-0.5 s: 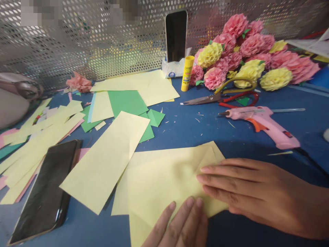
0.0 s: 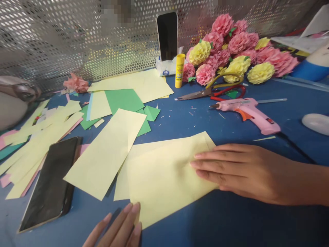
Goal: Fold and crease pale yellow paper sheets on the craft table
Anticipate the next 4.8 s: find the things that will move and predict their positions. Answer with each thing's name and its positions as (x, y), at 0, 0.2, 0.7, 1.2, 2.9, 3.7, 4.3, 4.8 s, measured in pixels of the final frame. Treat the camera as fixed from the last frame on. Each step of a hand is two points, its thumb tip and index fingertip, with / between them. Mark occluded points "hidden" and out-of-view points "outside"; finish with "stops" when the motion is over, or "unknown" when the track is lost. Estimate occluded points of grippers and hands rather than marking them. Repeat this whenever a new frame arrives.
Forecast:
creased pale yellow paper sheet: (170, 184) (171, 181) (172, 170) (184, 168) (180, 182) hidden outside outside
right hand: (222, 183)/(197, 177) (222, 186)/(197, 177) (225, 182)/(198, 176) (235, 152)/(202, 142) (227, 183)/(212, 165) unknown

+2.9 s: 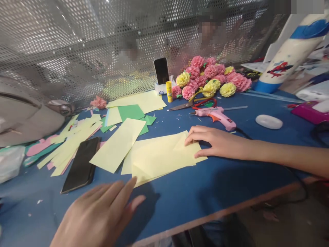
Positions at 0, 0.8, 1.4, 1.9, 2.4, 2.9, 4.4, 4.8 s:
creased pale yellow paper sheet: (164, 159) (176, 170) (198, 196) (197, 197) (197, 197) (197, 197) (189, 190) (188, 186)
left hand: (141, 193)/(141, 177) (196, 148)/(189, 140) (178, 152)/(172, 152) (178, 155)/(173, 157) (178, 156)/(175, 157) (178, 157)/(174, 158) (175, 158)/(168, 153) (169, 150)/(163, 150)
right hand: (193, 157)/(186, 149) (201, 125)/(186, 117) (176, 156)/(183, 160) (178, 158)/(184, 163) (178, 160)/(185, 164) (177, 159)/(184, 164) (176, 148)/(182, 147) (176, 148)/(179, 146)

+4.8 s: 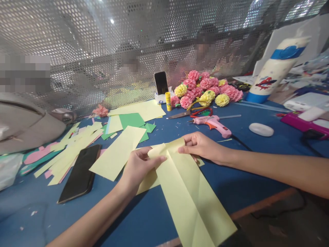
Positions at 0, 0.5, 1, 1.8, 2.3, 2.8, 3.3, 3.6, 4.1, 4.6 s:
creased pale yellow paper sheet: (188, 192) (185, 194) (185, 196) (186, 199) (186, 199) (185, 194) (187, 193) (185, 188) (185, 182) (180, 174)
left hand: (169, 156)/(163, 157) (167, 154)/(162, 152) (166, 154)/(156, 161) (171, 157)/(164, 163) (172, 157)/(165, 163) (166, 152)/(165, 155) (167, 155)/(163, 157) (166, 153)/(164, 151) (168, 155)/(166, 154) (167, 156)/(164, 154)
right hand: (176, 154)/(179, 153) (175, 154)/(176, 153) (174, 157)/(176, 155) (175, 159)/(176, 157) (175, 161)/(175, 155) (175, 157)/(173, 153) (174, 156)/(179, 154) (175, 157)/(172, 152) (175, 153)/(174, 150) (175, 153)/(174, 149)

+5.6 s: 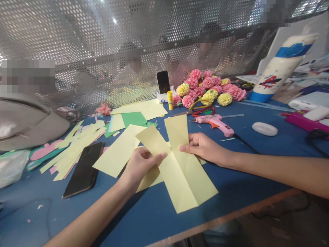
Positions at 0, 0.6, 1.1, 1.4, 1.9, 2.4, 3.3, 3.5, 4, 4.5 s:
creased pale yellow paper sheet: (177, 163) (174, 157) (173, 155) (175, 151) (172, 152) (172, 150) (172, 147) (172, 147) (175, 142) (170, 146)
left hand: (170, 154)/(168, 151) (170, 154)/(168, 151) (171, 157)/(168, 153) (174, 161)/(172, 153) (172, 158)/(170, 152) (172, 156)/(169, 150) (171, 153)/(169, 152) (171, 153)/(168, 152) (173, 157)/(168, 149) (184, 175)/(176, 154)
right hand: (178, 152)/(173, 146) (176, 153)/(178, 150) (177, 156)/(179, 152) (177, 153)/(176, 148) (177, 152)/(178, 148) (176, 153)/(179, 151) (177, 152)/(180, 149) (177, 152)/(179, 149) (180, 146)/(178, 144) (178, 160)/(170, 149)

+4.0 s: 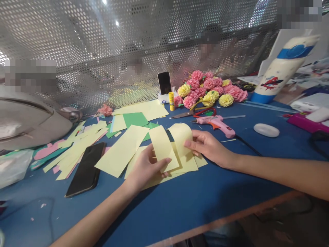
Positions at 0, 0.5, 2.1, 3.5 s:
creased pale yellow paper sheet: (176, 143) (171, 147) (135, 111) (148, 118)
flat pale yellow paper sheet: (122, 151) (122, 151) (123, 150) (135, 155)
left hand: (174, 158)/(169, 149) (185, 175)/(177, 154) (122, 152)/(117, 134) (126, 133)/(128, 137)
right hand: (181, 146)/(179, 144) (179, 161)/(171, 150) (147, 113)/(147, 110) (161, 129)/(150, 115)

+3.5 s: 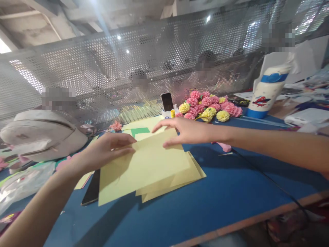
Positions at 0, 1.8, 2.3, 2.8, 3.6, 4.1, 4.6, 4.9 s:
flat pale yellow paper sheet: (144, 165) (172, 179) (172, 182) (172, 182) (171, 178) (173, 174) stops
right hand: (163, 145)/(155, 134) (194, 171)/(175, 166) (197, 174)/(176, 168) (196, 172)/(176, 167) (194, 168)/(177, 167) (197, 164)/(179, 163) (195, 174)/(180, 163) (194, 167)/(180, 164)

